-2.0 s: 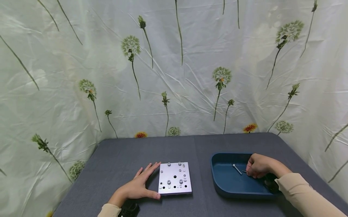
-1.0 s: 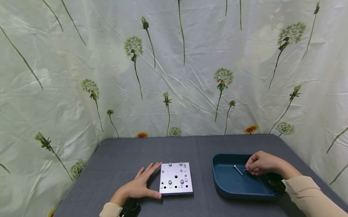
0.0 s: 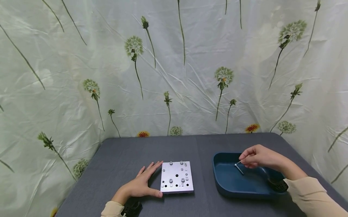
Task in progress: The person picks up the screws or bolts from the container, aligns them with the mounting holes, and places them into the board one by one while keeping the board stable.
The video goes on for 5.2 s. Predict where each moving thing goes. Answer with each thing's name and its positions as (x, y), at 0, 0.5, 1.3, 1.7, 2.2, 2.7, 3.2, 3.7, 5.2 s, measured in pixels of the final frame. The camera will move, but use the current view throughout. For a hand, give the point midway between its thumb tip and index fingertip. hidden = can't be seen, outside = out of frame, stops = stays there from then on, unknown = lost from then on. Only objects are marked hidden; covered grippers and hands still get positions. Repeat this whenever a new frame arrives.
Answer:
small silver screw: (239, 162) (226, 162) (201, 171) (194, 177) (189, 181) (188, 182) stops
right hand: (241, 163) (226, 163) (200, 171) (193, 177) (188, 181) (186, 182) (186, 182) (185, 182) (201, 166)

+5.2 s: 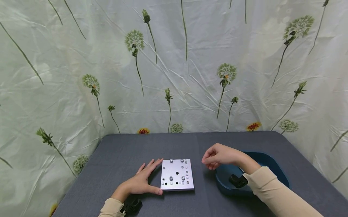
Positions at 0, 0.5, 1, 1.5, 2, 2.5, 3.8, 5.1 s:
right hand: (202, 165) (223, 160) (234, 164) (232, 166) (233, 167) (232, 167) (237, 170) (242, 173)

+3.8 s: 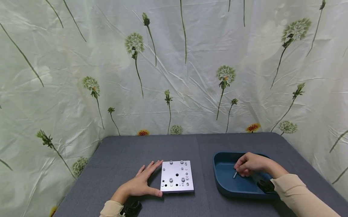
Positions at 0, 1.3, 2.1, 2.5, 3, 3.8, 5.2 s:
long silver bolt: (236, 173) (237, 170) (229, 161) (222, 158) (208, 158) (184, 165) (176, 171)
right hand: (236, 172) (242, 174) (235, 164) (226, 160) (210, 157) (183, 163) (172, 168)

